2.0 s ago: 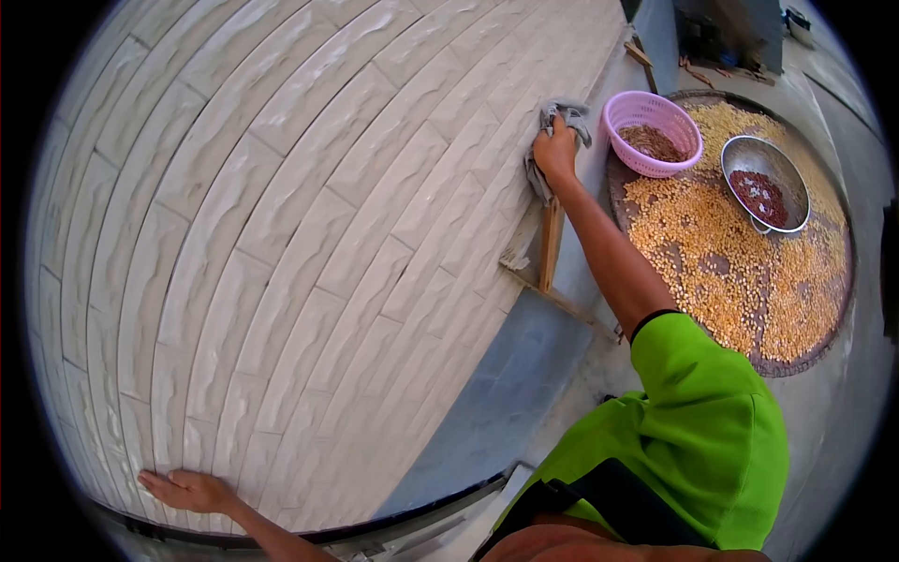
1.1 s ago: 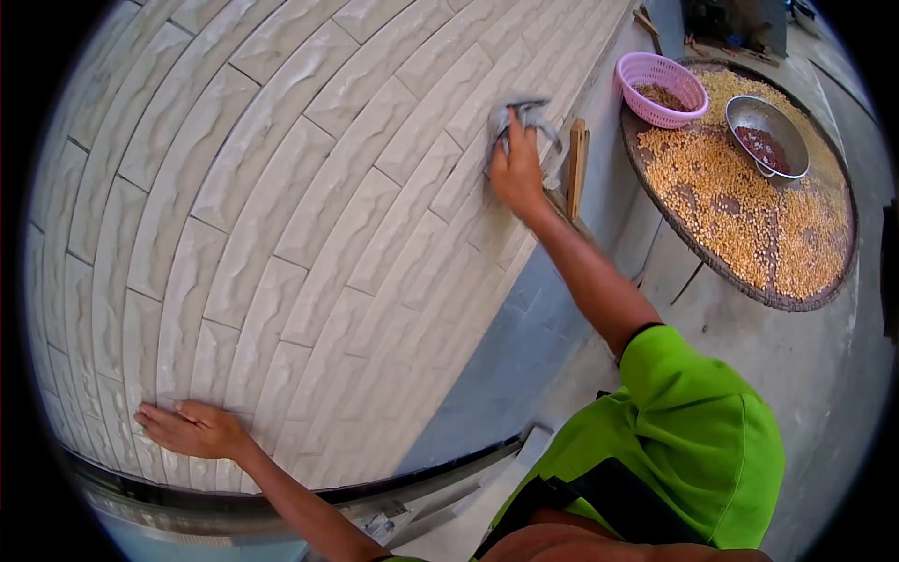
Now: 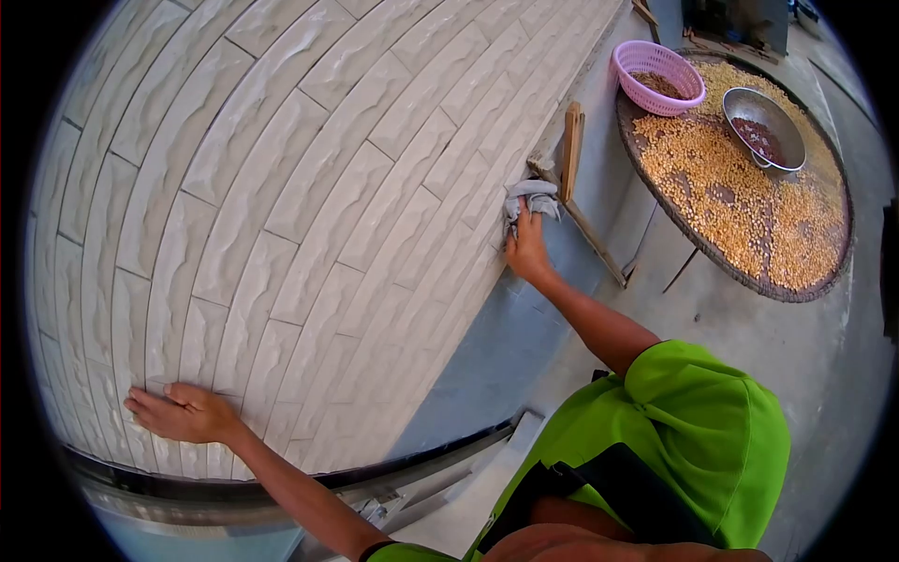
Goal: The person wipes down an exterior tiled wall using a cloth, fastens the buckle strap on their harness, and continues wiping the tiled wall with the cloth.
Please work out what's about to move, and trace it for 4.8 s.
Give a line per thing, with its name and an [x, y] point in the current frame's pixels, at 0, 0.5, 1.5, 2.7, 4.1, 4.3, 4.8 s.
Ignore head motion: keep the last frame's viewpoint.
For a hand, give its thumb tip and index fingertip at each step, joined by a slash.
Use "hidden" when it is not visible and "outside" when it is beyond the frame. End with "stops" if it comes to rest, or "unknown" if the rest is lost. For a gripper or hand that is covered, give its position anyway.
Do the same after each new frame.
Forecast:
grey cloth: [531, 201] [513, 254] [440, 163] [336, 138] [435, 21] outside outside
right hand: [510, 231]/[522, 190] [496, 269]/[514, 232] [434, 200]/[423, 157] [340, 177]/[307, 153] [434, 43]/[412, 19] outside [405, 10]/outside

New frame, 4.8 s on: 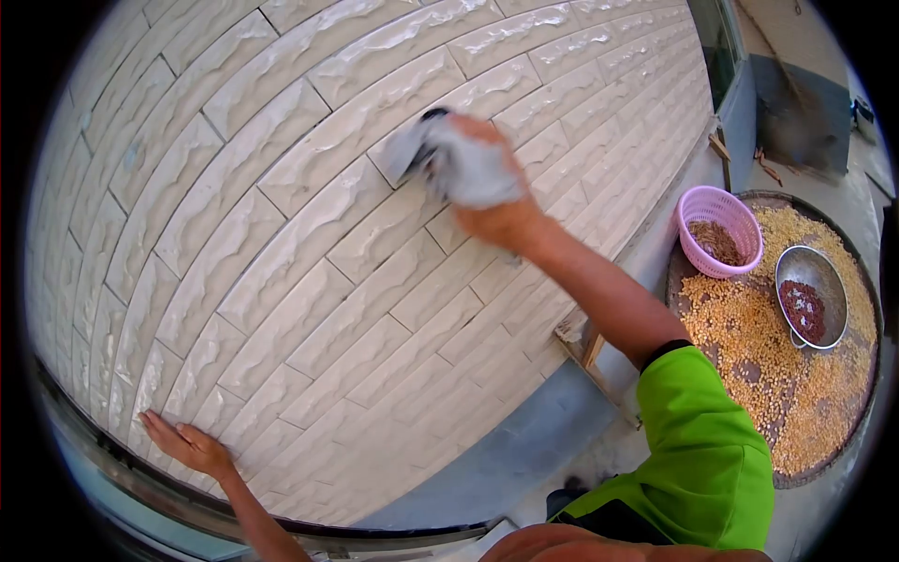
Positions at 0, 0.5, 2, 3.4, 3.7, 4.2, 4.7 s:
grey cloth: [457, 160] [453, 79] [549, 47] outside outside [364, 39] outside
right hand: [449, 179]/[433, 141] [429, 125]/[411, 91] outside outside outside [370, 79]/[348, 39] outside

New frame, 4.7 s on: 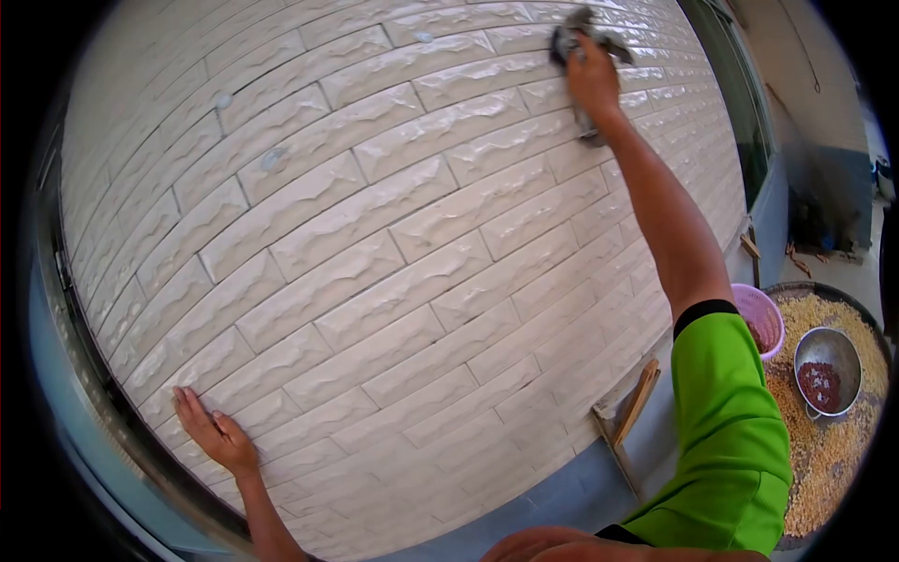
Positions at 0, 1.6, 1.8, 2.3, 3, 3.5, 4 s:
grey cloth: [584, 45] [252, 473] [343, 552] outside outside hidden hidden
left hand: [212, 412]/[186, 385] outside/[352, 555] outside outside outside outside outside
right hand: [567, 51]/[573, 29] [250, 474]/[232, 458] [348, 561]/[344, 554] outside/[335, 560] [254, 214]/[253, 174] outside outside

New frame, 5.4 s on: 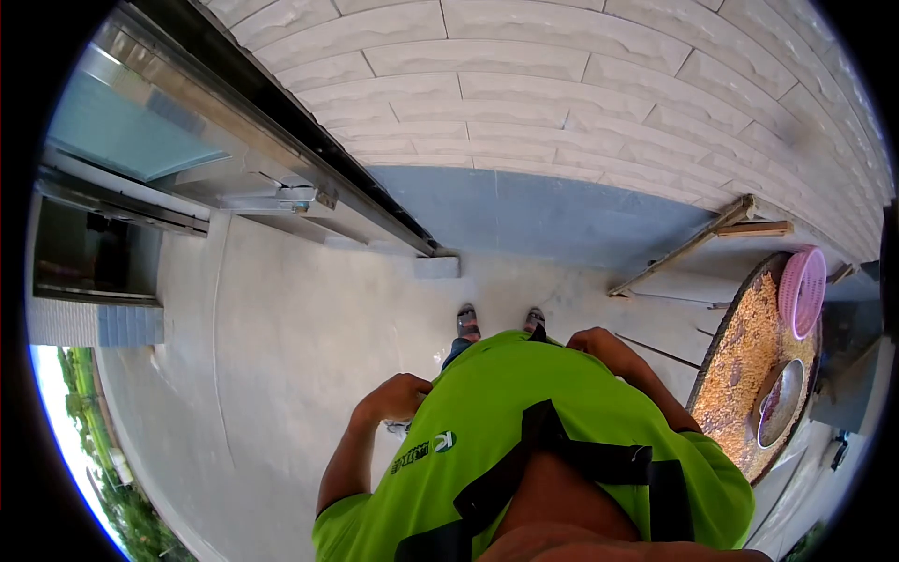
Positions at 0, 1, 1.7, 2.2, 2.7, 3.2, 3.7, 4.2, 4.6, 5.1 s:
grey cloth: [398, 426] [413, 406] [407, 421] [442, 404] [446, 444] [472, 431] [459, 456] [487, 433] [470, 444] [493, 435]
left hand: [433, 401]/[436, 393] [446, 386]/[451, 384] [438, 404]/[448, 402] [468, 383]/[474, 381] [473, 422]/[480, 419] [496, 411]/[499, 408] [484, 440]/[491, 438] [515, 412]/[520, 405] [498, 436]/[508, 433] [523, 420]/[528, 414]
right hand: [569, 358]/[570, 351] [598, 359]/[596, 361] [587, 345]/[585, 346] [642, 353]/[636, 352] [640, 349]/[636, 348] [681, 392]/[680, 387] [667, 375]/[669, 371] [672, 382]/[673, 377] [675, 377]/[677, 374] [689, 383]/[692, 377]

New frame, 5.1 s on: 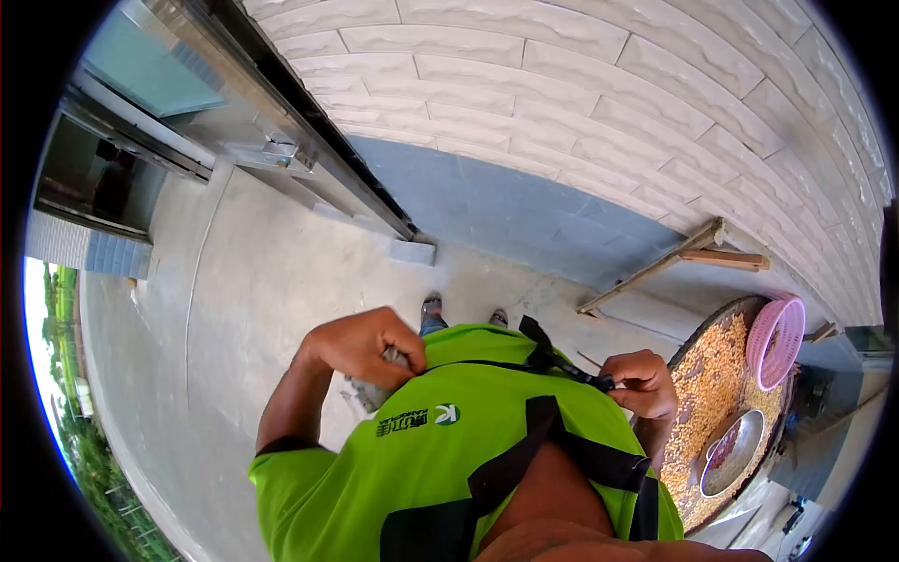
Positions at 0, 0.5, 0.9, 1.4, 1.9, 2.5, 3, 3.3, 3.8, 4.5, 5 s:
grey cloth: [374, 385] [376, 401] [337, 402] [298, 403] [381, 324] [363, 129] [348, 130] [407, 151] [369, 114] [354, 109] [328, 110]
left hand: [407, 378]/[413, 374] [409, 399]/[412, 395] [365, 395]/[373, 390] [317, 392]/[328, 385] [361, 280]/[379, 289] [357, 126]/[347, 125] [343, 127]/[341, 129] [393, 141]/[381, 142] [367, 112]/[353, 111] [353, 111]/[335, 111] [327, 107]/[314, 110]
right hand: [605, 394]/[608, 388] [620, 412]/[619, 401] [580, 401]/[576, 389] [497, 393]/[473, 362] [662, 209]/[672, 171] unknown

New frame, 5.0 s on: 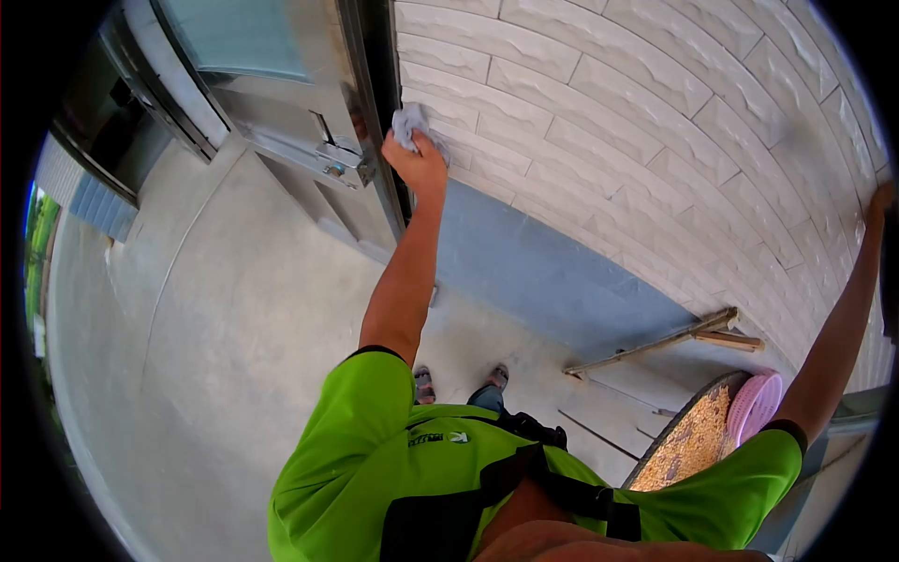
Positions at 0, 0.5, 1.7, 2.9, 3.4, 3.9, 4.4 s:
grey cloth: [416, 131] [447, 208] [520, 219] [428, 88] [390, 62] [520, 143] [481, 142]
left hand: [417, 128]/[398, 126] [432, 189]/[420, 196] [514, 204]/[497, 198] [444, 103]/[410, 83] [401, 80]/[367, 53] [530, 166]/[521, 121] [488, 163]/[466, 130]

